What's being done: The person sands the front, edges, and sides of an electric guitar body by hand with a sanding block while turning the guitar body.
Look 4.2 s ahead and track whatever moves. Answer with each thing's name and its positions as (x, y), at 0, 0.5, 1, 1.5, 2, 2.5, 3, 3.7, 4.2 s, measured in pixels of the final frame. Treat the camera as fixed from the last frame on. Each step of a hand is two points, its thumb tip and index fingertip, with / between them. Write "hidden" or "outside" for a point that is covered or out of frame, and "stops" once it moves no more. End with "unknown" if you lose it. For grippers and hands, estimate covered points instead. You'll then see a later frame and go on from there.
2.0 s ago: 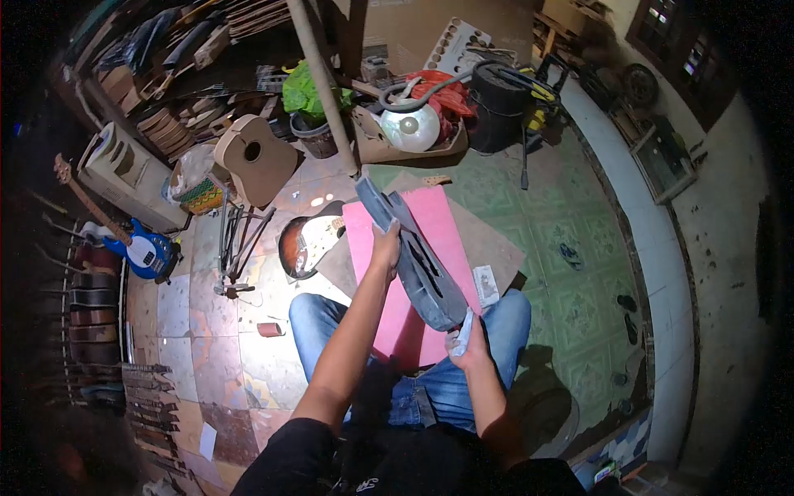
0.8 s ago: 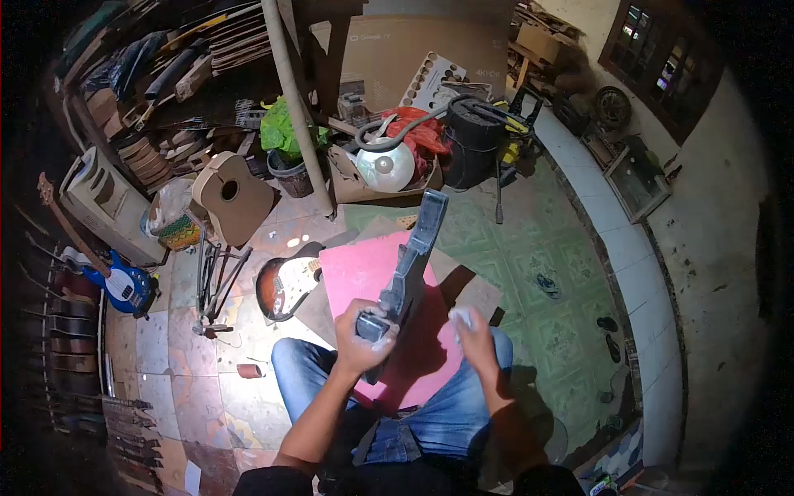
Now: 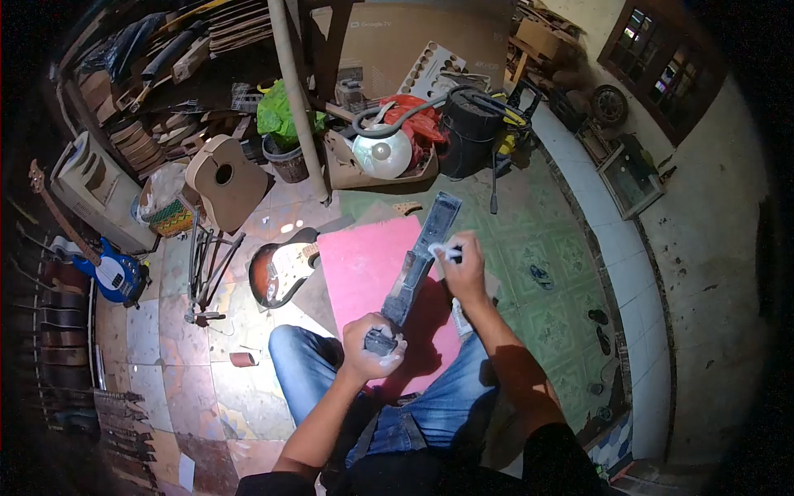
dark grey electric guitar body: (411, 279) (416, 285) (422, 298) (425, 306) (429, 305) stops
folded sandpaper sanding block: (444, 252) (420, 324) (422, 335) (420, 356) (429, 366) (422, 360) (433, 366) stops
left hand: (400, 339)/(386, 336) (411, 348)/(389, 338) (416, 366)/(388, 349) (423, 370)/(396, 353) (433, 378)/(394, 326) (430, 380)/(397, 318) (439, 379)/(405, 316) (437, 377)/(411, 310) (445, 365)/(420, 302)
right hand: (442, 244)/(455, 242) (406, 323)/(423, 320) (408, 334)/(428, 334) (411, 355)/(425, 354) (416, 374)/(420, 360) (409, 366)/(410, 356) (423, 372)/(426, 361) (420, 371)/(427, 357) (425, 370)/(428, 351)

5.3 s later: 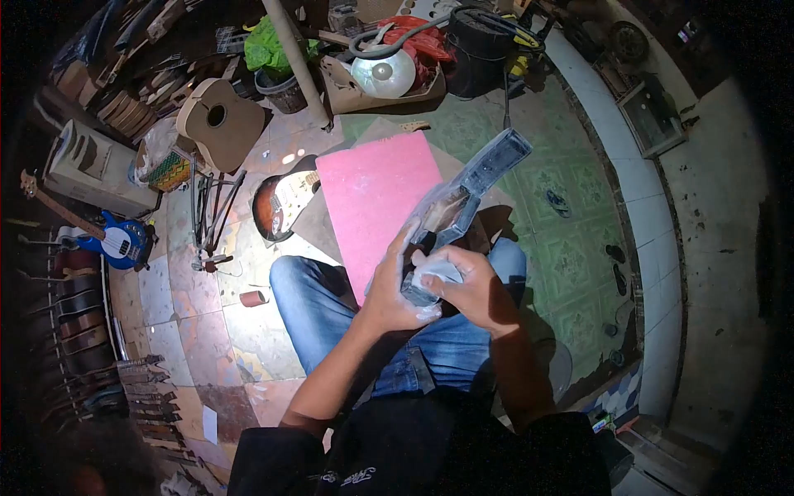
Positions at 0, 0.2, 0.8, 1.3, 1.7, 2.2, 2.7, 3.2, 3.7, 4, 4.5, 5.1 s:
dark grey electric guitar body: (447, 217) (447, 217) (444, 219) (443, 217) (405, 204) (401, 193) (419, 204) (422, 210) (427, 216) (427, 219) (425, 222) (426, 226)
folded sandpaper sanding block: (437, 273) (431, 273) (427, 274) (426, 272) (473, 274) (467, 257) (491, 129) (501, 136) (510, 147) (508, 150) (511, 166) (506, 168)
left hand: (436, 304)/(409, 221) (432, 305)/(405, 218) (429, 310)/(399, 219) (429, 307)/(399, 219) (381, 243)/(355, 230) (343, 223)/(344, 238) (369, 258)/(373, 272) (359, 249)/(355, 262) (347, 237)/(348, 247) (344, 242)/(346, 250) (341, 242)/(341, 250) (340, 241)/(337, 250)
right hand: (424, 278)/(426, 269) (412, 281)/(414, 274) (412, 279)/(412, 277) (406, 283)/(412, 279) (460, 279)/(461, 275) (454, 260)/(452, 259) (483, 125)/(489, 113) (487, 140)/(487, 130) (501, 158)/(505, 145) (500, 172)/(499, 154) (500, 183)/(492, 170) (498, 183)/(488, 176)

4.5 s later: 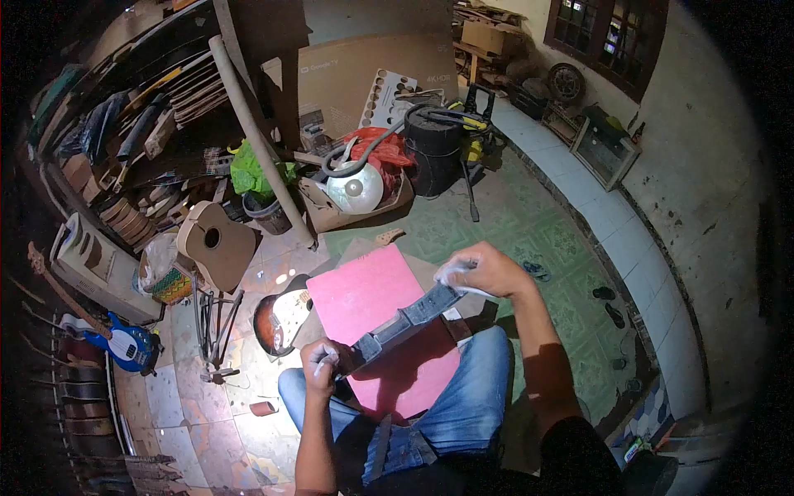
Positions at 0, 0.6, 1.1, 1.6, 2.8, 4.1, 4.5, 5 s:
dark grey electric guitar body: (397, 330) (399, 332) (397, 333) (396, 333) (422, 325) (416, 320) stops
folded sandpaper sanding block: (454, 272) (452, 272) (453, 274) (453, 276) (470, 289) (474, 268) (472, 254) (476, 255)
left hand: (333, 354)/(334, 360) (332, 354)/(332, 361) (323, 353)/(324, 355) (322, 350)/(324, 353) (405, 357)/(400, 362) (382, 360)/(384, 368) stops
right hand: (446, 289)/(440, 278) (447, 287)/(441, 282) (448, 291)/(436, 288) (450, 281)/(438, 282) (462, 278)/(481, 288) (463, 267)/(470, 246) (460, 257)/(466, 245) (461, 262)/(472, 251)

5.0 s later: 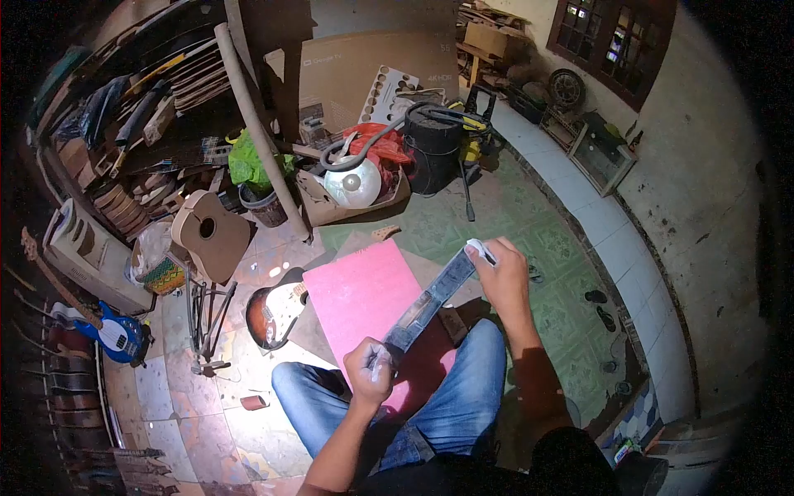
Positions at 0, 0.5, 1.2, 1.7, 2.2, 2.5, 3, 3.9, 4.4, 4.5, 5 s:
dark grey electric guitar body: (422, 312) (405, 314) (384, 338) (387, 338) (386, 351) (380, 358) (374, 380) (350, 350) (352, 355) stops
folded sandpaper sanding block: (480, 250) (475, 284) (439, 334) (413, 366) (413, 366) (413, 366) (413, 366) (413, 366) (413, 337) (397, 343) (354, 360)
left hand: (382, 351)/(384, 360) (355, 348)/(361, 357) (376, 351)/(350, 340) (343, 317)/(313, 310) (339, 331)/(311, 326) (337, 344)/(311, 343) (324, 363)/(300, 364) (323, 351)/(304, 338) (341, 363)/(318, 357) (344, 362)/(322, 358) (349, 357)/(329, 357)
right hand: (467, 256)/(478, 246) (462, 286)/(462, 283) (422, 258)/(445, 237) (438, 285)/(458, 271) (441, 312)/(467, 291) (441, 344)/(458, 328) (404, 451)/(419, 423) (418, 343)/(422, 331) (406, 348)/(410, 338) (387, 351)/(391, 338) (369, 382)/(352, 359)

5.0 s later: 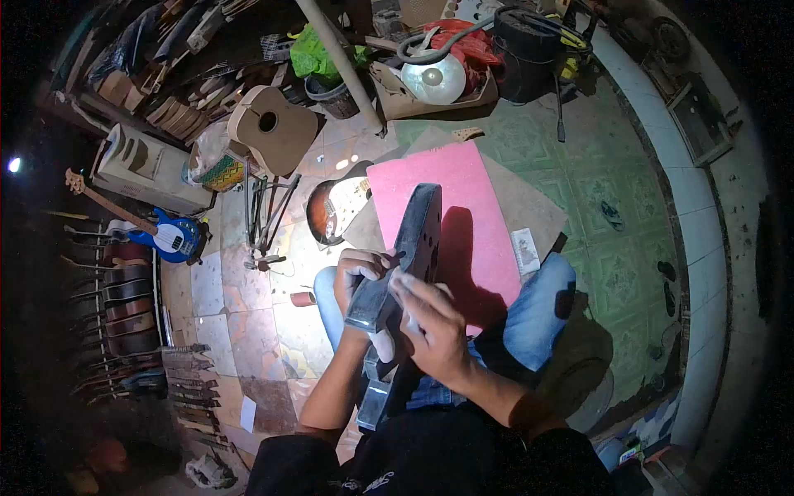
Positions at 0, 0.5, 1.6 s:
folded sandpaper sanding block: (399, 285) (381, 322) (401, 323)
left hand: (396, 278)/(372, 275) (394, 276)/(373, 273) (378, 273)/(375, 265)
right hand: (413, 314)/(397, 284) (407, 345)/(380, 327) (428, 346)/(404, 331)

